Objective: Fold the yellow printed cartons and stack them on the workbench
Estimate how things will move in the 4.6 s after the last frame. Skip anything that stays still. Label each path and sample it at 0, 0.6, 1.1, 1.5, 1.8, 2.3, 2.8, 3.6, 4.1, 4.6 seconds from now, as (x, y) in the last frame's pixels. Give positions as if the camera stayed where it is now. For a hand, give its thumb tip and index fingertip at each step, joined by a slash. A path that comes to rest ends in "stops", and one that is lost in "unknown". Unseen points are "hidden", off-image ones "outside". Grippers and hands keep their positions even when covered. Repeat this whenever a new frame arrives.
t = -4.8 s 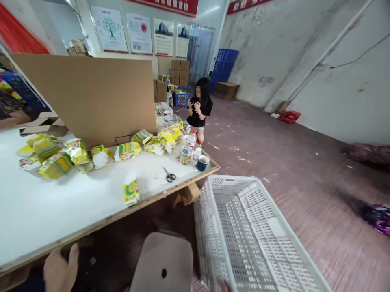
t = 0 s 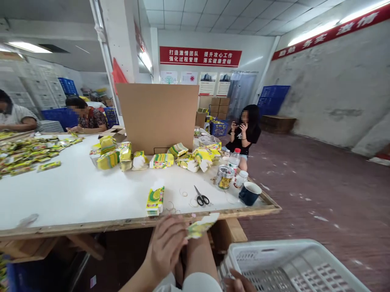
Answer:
yellow printed carton: (201, 227) (187, 239) (184, 235) (186, 253) (184, 255) (188, 247) (194, 258) (211, 253) (285, 290) hidden
yellow printed carton: (155, 198) (155, 198) (155, 198) (155, 198) (155, 198) (155, 198) (155, 198) (155, 198) (161, 197) (176, 196)
left hand: (182, 238)/(191, 232) (180, 244)/(182, 248) (179, 250)/(178, 251) (183, 257)/(194, 257) (183, 247)/(190, 247) (183, 247)/(182, 225) (192, 254)/(193, 233) (193, 238)/(195, 224) (161, 192)/(157, 188) unknown

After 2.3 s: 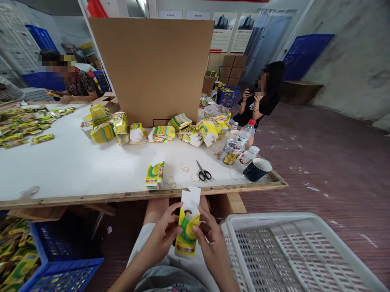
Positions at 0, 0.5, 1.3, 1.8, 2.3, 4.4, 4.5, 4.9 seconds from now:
yellow printed carton: (188, 227) (195, 238) (213, 233) (294, 275) hidden hidden hidden hidden
yellow printed carton: (155, 173) (155, 173) (155, 173) (161, 173) (177, 173) (184, 210) stops
left hand: (183, 228)/(182, 205) (193, 234)/(195, 213) (194, 218)/(197, 203) (160, 168)/(157, 164) unknown
right hand: (197, 225)/(198, 208) (207, 218)/(204, 209) (225, 221)/(222, 213) (231, 217)/(230, 212) (185, 173)/(187, 175) (192, 194)/(189, 196) (199, 191)/(197, 187) (187, 201)/(186, 190)

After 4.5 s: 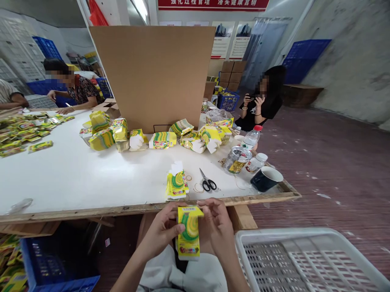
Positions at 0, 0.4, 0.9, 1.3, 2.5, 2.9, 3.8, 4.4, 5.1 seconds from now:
yellow printed carton: (189, 233) (189, 234) (291, 246) hidden hidden hidden hidden hidden hidden
yellow printed carton: (177, 183) (177, 183) (179, 181) (177, 187) (187, 208) (178, 211) (187, 242) (186, 237) (281, 261)
left hand: (186, 227)/(188, 206) (188, 228)/(189, 206) (188, 199)/(187, 181) (177, 205)/(187, 197) unknown
right hand: (205, 208)/(203, 202) (191, 218)/(190, 205) (269, 234)/(273, 223) (193, 204)/(187, 209) (200, 216)/(199, 208) (191, 221)/(190, 212) (196, 220)/(191, 223) (191, 223)/(192, 211) (263, 236)/(265, 226)

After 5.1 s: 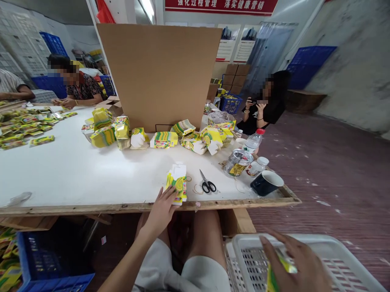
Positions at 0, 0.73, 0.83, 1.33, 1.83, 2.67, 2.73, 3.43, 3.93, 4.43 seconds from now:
yellow printed carton: (177, 186) (190, 204) (183, 210) (178, 219) (184, 214) (190, 247) (190, 246) (190, 241) (253, 248) hidden
left hand: (177, 203)/(182, 190) (178, 223)/(179, 202) (171, 211)/(175, 197) (170, 216)/(184, 206) (181, 212)/(177, 203) (187, 239)/(188, 210) (188, 238)/(189, 213) (190, 232)/(190, 211) (196, 223)/(199, 207) (166, 199)/(175, 191)
right hand: (262, 240)/(264, 230) (198, 214)/(197, 209) (195, 218)/(195, 210) (189, 222)/(187, 215) (189, 222)/(188, 224) (200, 225)/(197, 227) (202, 223)/(199, 222) (195, 225)/(194, 211) (244, 239)/(238, 229) (213, 224)/(205, 221)

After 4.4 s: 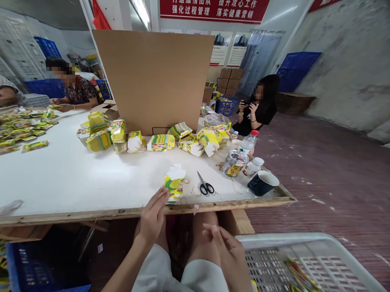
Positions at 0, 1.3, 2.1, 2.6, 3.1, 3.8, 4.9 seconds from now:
yellow printed carton: (174, 186) (185, 225) (186, 241) (196, 255) hidden hidden hidden
yellow printed carton: hidden (171, 185) (171, 185) (171, 185) (172, 186) (181, 228) (190, 247)
left hand: (164, 202)/(173, 194) (182, 221)/(178, 199) (187, 234)/(192, 216) (198, 246)/(201, 222) (165, 199)/(172, 193) (172, 211)/(187, 208) (188, 239)/(188, 216)
right hand: (212, 225)/(203, 224) (192, 226)/(194, 215) (197, 229)/(195, 213) (205, 231)/(202, 221) unknown

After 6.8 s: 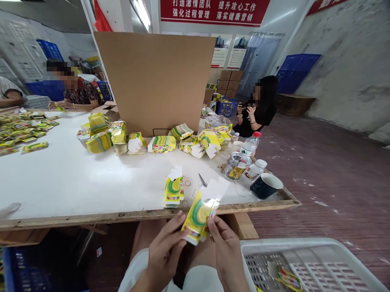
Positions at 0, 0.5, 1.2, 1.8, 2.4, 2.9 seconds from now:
yellow printed carton: (200, 213) (187, 233) (195, 234) (196, 260) (193, 250) (194, 256)
left hand: (179, 238)/(186, 226) (182, 228)/(192, 217) (189, 232)/(181, 202) (193, 250)/(192, 217) (192, 245)/(194, 222) (194, 247)/(193, 228)
right hand: (206, 219)/(201, 214) (196, 229)/(194, 223) (201, 231)/(208, 209) (209, 230)/(207, 225) (202, 242)/(199, 221) (198, 236)/(199, 222)

